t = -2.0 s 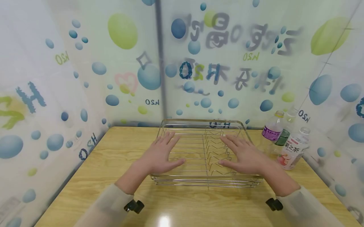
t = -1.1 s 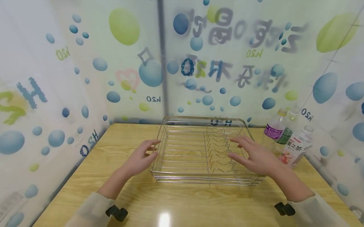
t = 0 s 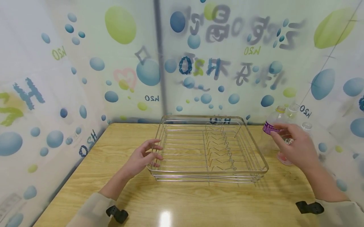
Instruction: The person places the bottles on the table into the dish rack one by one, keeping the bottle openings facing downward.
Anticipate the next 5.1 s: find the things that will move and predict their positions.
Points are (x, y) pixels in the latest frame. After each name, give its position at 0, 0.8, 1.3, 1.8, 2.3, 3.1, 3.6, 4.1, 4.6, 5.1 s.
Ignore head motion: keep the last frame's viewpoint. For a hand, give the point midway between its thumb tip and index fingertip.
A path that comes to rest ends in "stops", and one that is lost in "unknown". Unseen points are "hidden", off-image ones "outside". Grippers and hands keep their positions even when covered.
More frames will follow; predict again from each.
white and pink peach tea bottle: (293, 145) (293, 145) (295, 145) (295, 144) (293, 137) (269, 125) (241, 114) (207, 107) (188, 106) (182, 107)
right hand: (270, 130) (304, 134) (300, 140) (300, 139) (297, 132) (270, 118) (241, 108) (207, 100) (187, 100) (181, 102)

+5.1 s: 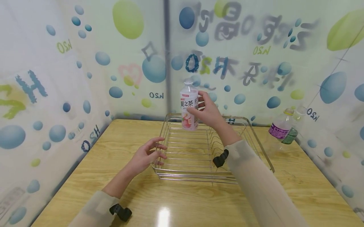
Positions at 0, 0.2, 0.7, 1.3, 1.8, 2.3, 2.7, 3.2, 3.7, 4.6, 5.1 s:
white and pink peach tea bottle: (189, 107) (189, 106) (191, 107) (196, 121) (201, 131) (204, 140) (203, 143) (201, 134) (203, 133) stops
left hand: (161, 145) (161, 145) (160, 145) (169, 122) (185, 126) (193, 141) (192, 145) (185, 143) (189, 143) (199, 138) (200, 137)
right hand: (188, 100) (188, 100) (189, 100) (192, 115) (198, 131) (200, 138) (203, 138) (217, 127) (216, 125) (211, 120) (206, 124)

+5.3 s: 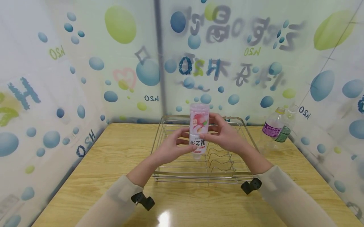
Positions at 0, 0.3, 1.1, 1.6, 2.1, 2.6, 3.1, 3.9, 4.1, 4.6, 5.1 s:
white and pink peach tea bottle: (198, 132) (200, 131) (199, 127) (192, 113) (182, 108) (177, 110) (173, 116) (168, 124) stops
left hand: (192, 138) (177, 136) (154, 148) stops
right hand: (199, 125) (200, 126) (199, 121) (192, 106) (183, 101) (177, 103) (173, 109) (169, 118) stops

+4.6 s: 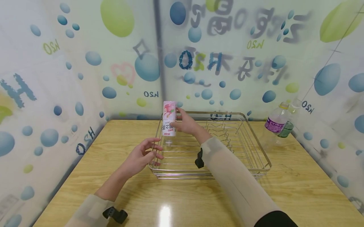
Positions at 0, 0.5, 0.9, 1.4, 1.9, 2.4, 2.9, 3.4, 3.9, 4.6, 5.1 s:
right hand: (170, 115) (169, 117) (170, 117) (170, 118) (174, 109) (184, 97) (215, 110) (251, 123) (278, 130) (281, 120) (275, 119)

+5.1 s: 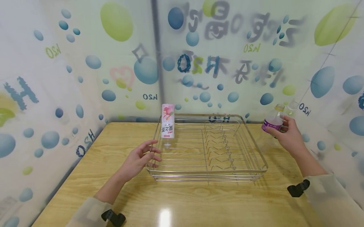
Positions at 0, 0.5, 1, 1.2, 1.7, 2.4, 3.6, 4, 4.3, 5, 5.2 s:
clear bottle with purple label: (271, 129) (271, 127) (262, 125) (257, 125) (240, 130) (222, 141) (208, 139) (206, 138) (205, 137) (204, 133) (203, 130)
left hand: (153, 147) (153, 147) (149, 141) (149, 135) (170, 131) (196, 137) (184, 141) (182, 140) (186, 140) (193, 140) (193, 137)
right hand: (272, 121) (269, 119) (256, 116) (249, 118) (227, 128) (208, 141) (221, 138) (226, 137) (224, 135) (215, 122) (215, 116)

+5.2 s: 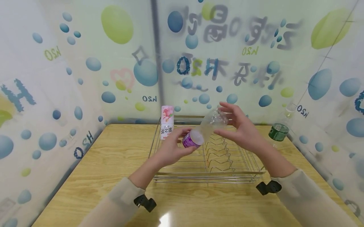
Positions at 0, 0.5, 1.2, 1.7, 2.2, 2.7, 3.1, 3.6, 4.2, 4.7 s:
clear bottle with purple label: (202, 131) (201, 127) (201, 128) (203, 129) (203, 129) (201, 126) (196, 115) (187, 107) (183, 106) (184, 108)
left hand: (192, 139) (193, 135) (193, 135) (167, 137) (149, 148) (151, 152) stops
right hand: (214, 117) (205, 125) (198, 128) (200, 127) (200, 127) (198, 123) (192, 112) (185, 103) (181, 101) (181, 105)

